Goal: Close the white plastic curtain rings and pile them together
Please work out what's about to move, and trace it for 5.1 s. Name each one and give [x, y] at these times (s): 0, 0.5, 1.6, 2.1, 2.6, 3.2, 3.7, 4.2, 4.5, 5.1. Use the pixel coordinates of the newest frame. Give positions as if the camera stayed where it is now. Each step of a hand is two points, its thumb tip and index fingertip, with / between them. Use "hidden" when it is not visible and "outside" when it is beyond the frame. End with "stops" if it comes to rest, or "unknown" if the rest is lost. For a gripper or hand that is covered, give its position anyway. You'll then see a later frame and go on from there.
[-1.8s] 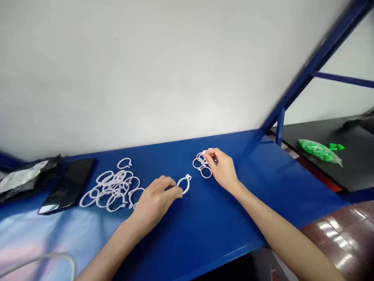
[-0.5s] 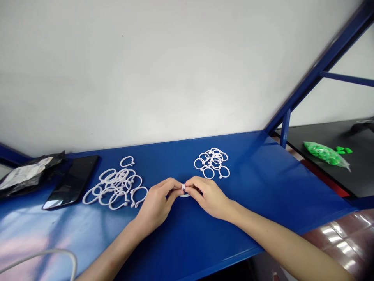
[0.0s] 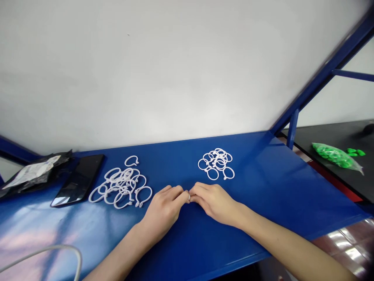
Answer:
white plastic curtain ring: [189, 198] [215, 162] hidden hidden hidden hidden hidden hidden hidden hidden
white plastic curtain ring: [144, 195] hidden [187, 183] [189, 188] [188, 196] [212, 167] hidden hidden hidden hidden
white plastic curtain ring: [131, 162] [131, 162] [131, 162] [131, 162] [131, 162] [142, 161] [152, 161] [188, 188] [189, 191] [192, 190]
left hand: [182, 193]/[185, 203] [165, 190]/[169, 187] [184, 184]/[185, 188] [186, 186]/[187, 187] [181, 192]/[186, 198] [149, 165]/[142, 155] [156, 168]/[157, 167] [186, 188]/[185, 186] [185, 190]/[186, 191] [187, 192]/[191, 192]
right hand: [191, 196]/[189, 201] [212, 165]/[213, 164] [185, 201]/[186, 192] [190, 185]/[188, 187] [190, 194]/[188, 198] [209, 165]/[210, 167] [206, 167]/[204, 166] [190, 187]/[189, 189] [189, 191]/[188, 191] [193, 191]/[189, 194]

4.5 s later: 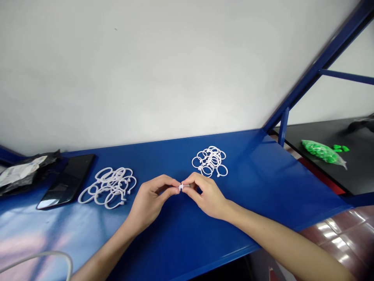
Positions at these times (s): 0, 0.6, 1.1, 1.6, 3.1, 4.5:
white plastic curtain ring: [181, 188] [184, 187] [184, 191] [221, 159] hidden hidden
white plastic curtain ring: hidden hidden hidden hidden [173, 187] [181, 189]
left hand: [178, 188]/[179, 189] [180, 190]/[184, 190] [181, 193]/[185, 194] [122, 168]/[128, 166] [181, 185]/[178, 185] [179, 187]/[180, 187]
right hand: [182, 188]/[182, 189] [186, 189]/[183, 192] [184, 192]/[183, 194] [220, 155]/[222, 157] [183, 189]/[179, 179] [181, 188]/[183, 189]

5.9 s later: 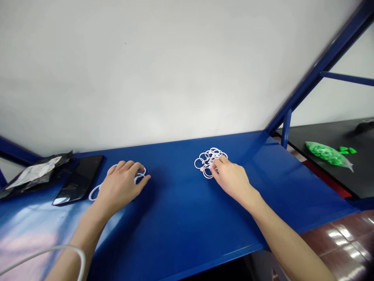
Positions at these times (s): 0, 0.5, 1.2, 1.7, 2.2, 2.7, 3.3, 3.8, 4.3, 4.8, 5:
white plastic curtain ring: [147, 179] [154, 179] [179, 193] [180, 194] [183, 193] [183, 195] [217, 167] hidden hidden hidden hidden
white plastic curtain ring: [141, 171] [141, 171] [141, 171] [141, 171] [141, 171] [141, 171] [146, 174] [185, 189] [182, 185] stops
left hand: [149, 174]/[144, 172] [155, 181]/[158, 178] [178, 188]/[178, 185] [180, 189]/[183, 191] [182, 192]/[181, 195] [182, 195]/[184, 199] [150, 175]/[147, 180] [180, 192]/[180, 198] [180, 188]/[178, 187] [180, 191]/[181, 190] [178, 190]/[185, 187]
right hand: [214, 166]/[215, 168] [200, 174]/[200, 171] [180, 195]/[184, 193] [181, 192]/[184, 192] [184, 192]/[182, 194] [185, 195]/[184, 199] [217, 168]/[218, 170] [184, 196]/[182, 187] [181, 190]/[182, 192] stops

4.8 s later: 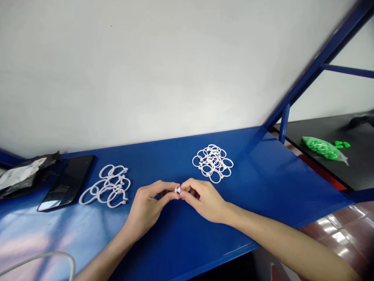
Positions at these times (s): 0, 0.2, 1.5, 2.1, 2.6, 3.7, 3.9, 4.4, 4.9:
white plastic curtain ring: [178, 191] [179, 191] [221, 159] hidden hidden hidden hidden hidden hidden
white plastic curtain ring: hidden hidden hidden [153, 177] [174, 191] [181, 194] [181, 192] [180, 194] [183, 199]
white plastic curtain ring: hidden hidden hidden [158, 181] [172, 197] [147, 172] stops
left hand: [178, 192]/[179, 190] [176, 191]/[184, 187] [133, 170]/[132, 167] [151, 171]/[148, 166] [168, 184]/[171, 179] [173, 188]/[172, 185] [178, 191]/[180, 189] [177, 193]/[179, 194] [179, 200]/[183, 204]
right hand: [180, 193]/[180, 195] [181, 191]/[181, 195] [221, 155]/[222, 160] [193, 172]/[190, 167] [177, 196]/[178, 196] [183, 187]/[186, 193] [181, 190]/[182, 191] [183, 192]/[178, 195] [185, 198]/[181, 204]

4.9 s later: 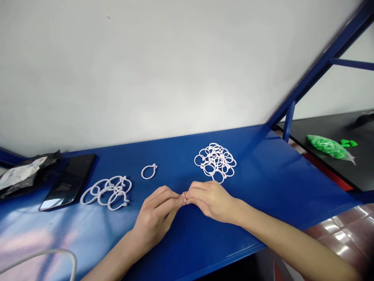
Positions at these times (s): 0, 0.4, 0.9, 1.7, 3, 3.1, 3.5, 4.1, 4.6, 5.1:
white plastic curtain ring: [185, 199] [211, 158] hidden hidden hidden hidden hidden hidden hidden hidden
white plastic curtain ring: [148, 172] [149, 172] [150, 172] [152, 173] [182, 191] [183, 191] [185, 197] [222, 154] hidden hidden
white plastic curtain ring: hidden hidden hidden hidden hidden hidden hidden hidden [145, 166] [151, 176]
left hand: [181, 200]/[186, 205] [163, 177]/[160, 165] [153, 176]/[156, 174] [155, 176]/[158, 175] [180, 191]/[180, 192] [180, 191]/[181, 193] [182, 199]/[185, 203] [141, 173]/[134, 169] [142, 175]/[145, 168] [149, 176]/[150, 176]
right hand: [187, 198]/[183, 205] [207, 157]/[208, 159] [224, 156]/[223, 158] [198, 167]/[206, 148] [184, 191]/[181, 194] [184, 192]/[181, 195] [187, 196]/[186, 204] [218, 153]/[216, 153] [229, 162]/[223, 164] [195, 176]/[191, 171]

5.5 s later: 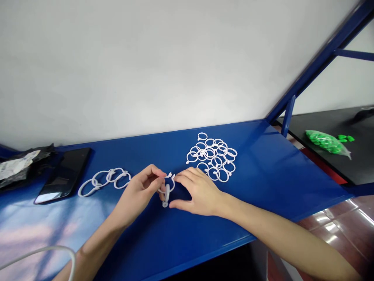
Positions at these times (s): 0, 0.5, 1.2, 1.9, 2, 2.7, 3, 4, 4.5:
white plastic curtain ring: [167, 183] [171, 186] [180, 184] [184, 180] [185, 177] [183, 178] [182, 181] [178, 186] [178, 189]
white plastic curtain ring: [167, 195] [180, 186] [183, 179] [167, 180] [166, 181] [136, 170] stops
left hand: [166, 176]/[163, 178] [170, 177]/[165, 181] [174, 185]/[176, 181] [168, 178]/[165, 182] [168, 180]/[164, 184] [139, 169]/[140, 160] [161, 173]/[164, 167] [176, 183]/[176, 181] [174, 188]/[178, 191]
right hand: [168, 208]/[170, 182] [170, 207]/[173, 183] [173, 198]/[179, 174] [182, 174]/[187, 180] [185, 169]/[188, 179] [184, 174]/[189, 182] [181, 179]/[185, 186] [179, 184]/[177, 184] [180, 190]/[180, 195]

